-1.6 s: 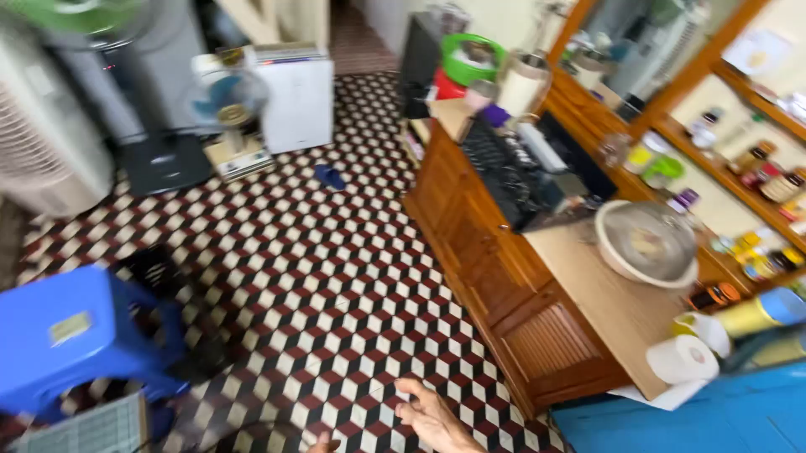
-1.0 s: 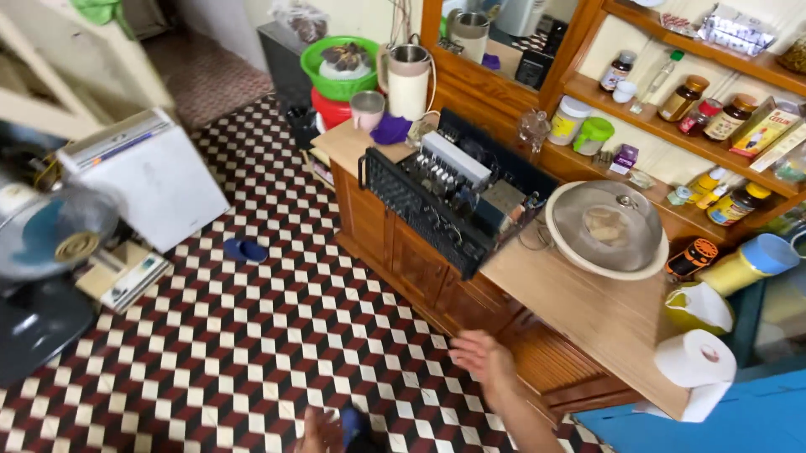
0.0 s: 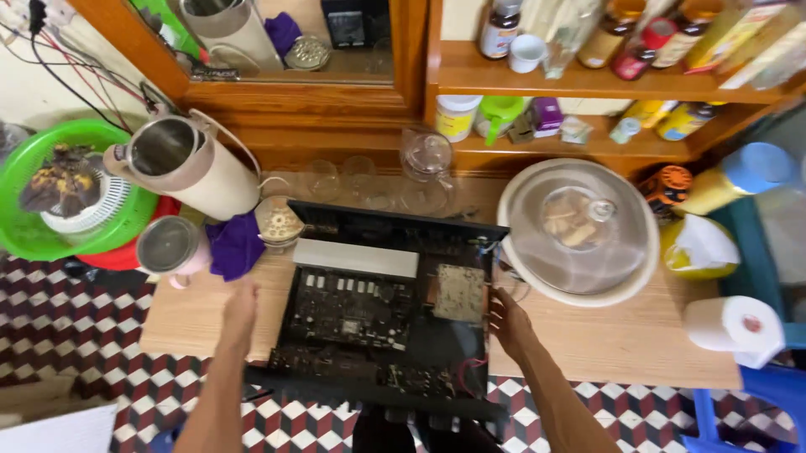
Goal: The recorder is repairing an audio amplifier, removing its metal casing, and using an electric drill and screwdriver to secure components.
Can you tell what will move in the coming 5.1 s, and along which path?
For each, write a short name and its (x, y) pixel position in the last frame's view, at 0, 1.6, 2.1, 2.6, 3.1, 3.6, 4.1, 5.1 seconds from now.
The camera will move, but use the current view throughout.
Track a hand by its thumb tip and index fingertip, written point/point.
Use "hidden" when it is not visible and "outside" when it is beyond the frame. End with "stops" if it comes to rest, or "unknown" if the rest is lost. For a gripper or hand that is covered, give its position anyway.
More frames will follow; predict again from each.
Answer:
open black amplifier chassis: (384, 315) (435, 337) outside outside outside outside outside outside
right hand: (504, 294)/(490, 295) (552, 402)/(520, 400) outside outside outside outside outside outside

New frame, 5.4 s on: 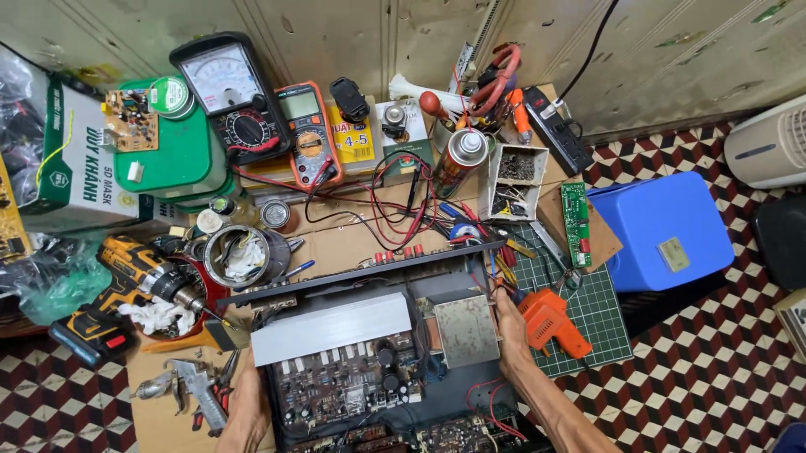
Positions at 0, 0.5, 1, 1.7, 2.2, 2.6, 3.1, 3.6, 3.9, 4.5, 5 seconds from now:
open black amplifier chassis: (378, 362) (378, 353) (308, 261) stops
black vented metal amplifier cover: (667, 306) (667, 306) (667, 306) (667, 306) (667, 306) (676, 319) (690, 326) outside outside outside (790, 411)
left hand: (253, 345)/(276, 344) (259, 335)/(268, 349) (400, 413)/(399, 388) outside outside (687, 370)/(677, 347) (708, 336)/(695, 334) outside outside outside outside
right hand: (503, 292)/(497, 290) (504, 293)/(494, 291) (527, 411)/(532, 372) outside outside outside outside outside outside unknown

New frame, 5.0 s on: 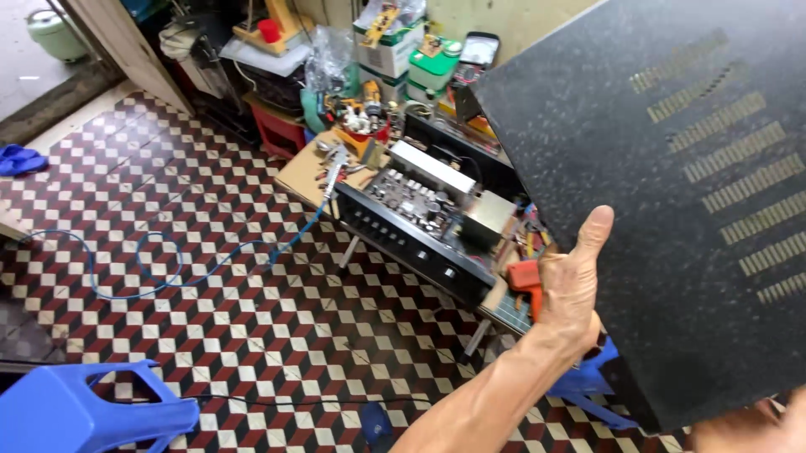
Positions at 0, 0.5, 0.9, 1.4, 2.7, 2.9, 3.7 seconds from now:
black vented metal amplifier cover: (674, 201) (580, 117) (522, 106) (466, 129) (461, 175) (455, 179) (431, 138)
left hand: (603, 218)/(582, 239) (453, 105)/(463, 146) (366, 55)/(386, 73) (371, 73)/(375, 82) (388, 127)/(398, 137) (392, 126)/(404, 138) (378, 151)/(382, 140)
right hand: (738, 321)/(710, 334) (606, 254)/(593, 265) (580, 217)/(568, 227) (537, 193)/(527, 202) (476, 219)/(467, 224) (487, 228)/(478, 231) (516, 196)/(497, 215)

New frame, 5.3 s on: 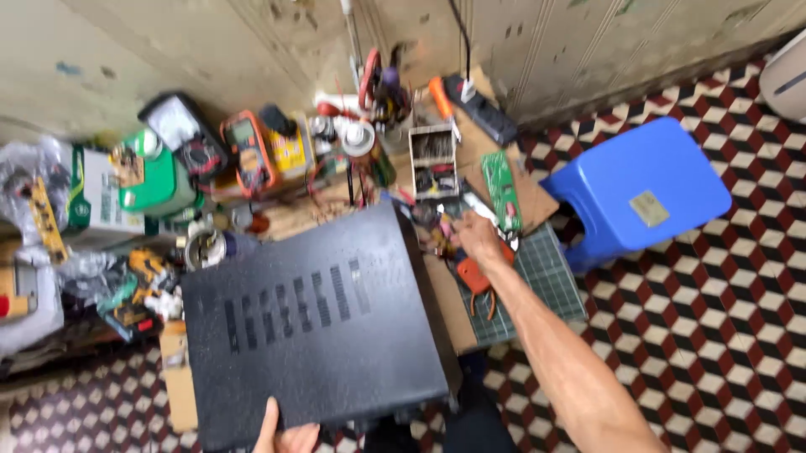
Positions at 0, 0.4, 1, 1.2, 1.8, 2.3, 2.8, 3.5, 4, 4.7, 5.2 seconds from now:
black vented metal amplifier cover: hidden (318, 308) (319, 328) (297, 332) (289, 345) (290, 332) (272, 342) (323, 347) (329, 361) stops
orange soldering gun: (481, 268) (498, 281) (498, 281) (498, 281) (498, 281) (498, 281) (498, 281) (498, 281) (498, 281) (518, 293) (632, 298)
right hand: (458, 220)/(458, 224) (451, 284)/(451, 280) (298, 263)/(314, 234) (222, 289)/(226, 255) (216, 289)/(235, 266) (207, 286)/(227, 270) (219, 286)/(235, 266) (418, 336)/(452, 320) (568, 345)/(578, 334) (528, 330)/(542, 316) (657, 338)/(658, 324)

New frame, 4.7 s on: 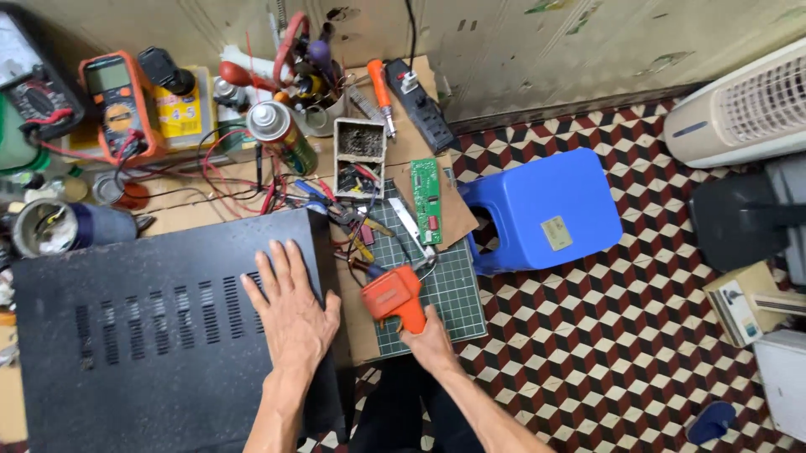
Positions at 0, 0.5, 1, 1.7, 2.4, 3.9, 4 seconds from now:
orange soldering gun: (395, 297) (490, 312) (583, 185) (597, 193) stops
long green circuit board: (427, 201) (427, 201) (415, 201) (403, 181) (419, 150) (426, 174) (426, 174)
small brown board: (451, 216) (451, 216) (444, 217) (440, 206) (438, 185) (428, 215) (428, 215)
screwdriver with blue and orange handle: (368, 267) (368, 267) (368, 267) (368, 267) (368, 267) (513, 293) (508, 302)
left hand: (330, 295)/(285, 244) (335, 291)/(289, 246) (471, 219)/(434, 194) (450, 183)/(422, 179) (456, 176)/(416, 171) (430, 362)/(418, 356) (436, 362)/(424, 353)
right hand: (398, 333)/(415, 319) (501, 350)/(506, 336) (599, 207)/(597, 204) (558, 220)/(556, 199) (472, 232)/(466, 212) (524, 311)/(509, 303) (517, 318)/(503, 310)

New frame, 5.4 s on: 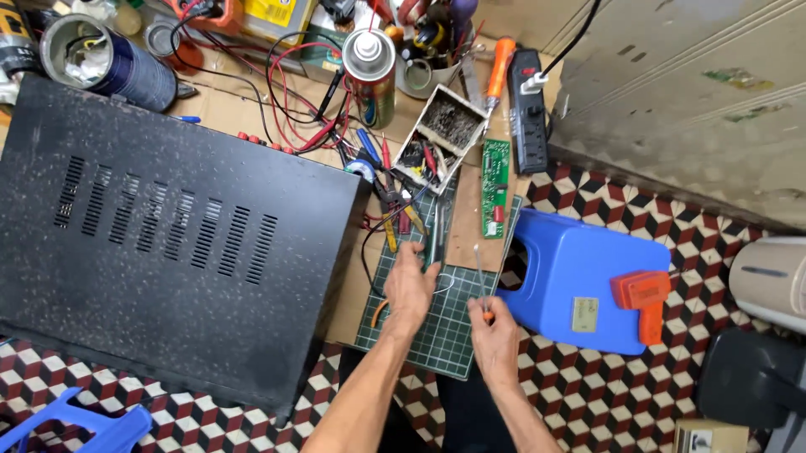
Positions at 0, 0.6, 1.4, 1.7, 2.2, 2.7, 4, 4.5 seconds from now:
screwdriver with blue and orange handle: (486, 311) (454, 315) (429, 313) (429, 313) hidden hidden hidden hidden
silver utility knife: (436, 237) (419, 284) (415, 310) hidden hidden hidden hidden hidden
left hand: (436, 268)/(416, 251) (424, 318)/(415, 306) (434, 220)/(431, 216) (398, 288)/(402, 286) outside outside outside outside
right hand: (471, 300)/(473, 311) (451, 321)/(463, 302) (459, 328)/(466, 311) (460, 314)/(459, 304) (287, 271)/(288, 263) (80, 273)/(89, 264) (93, 169)/(90, 186) unknown

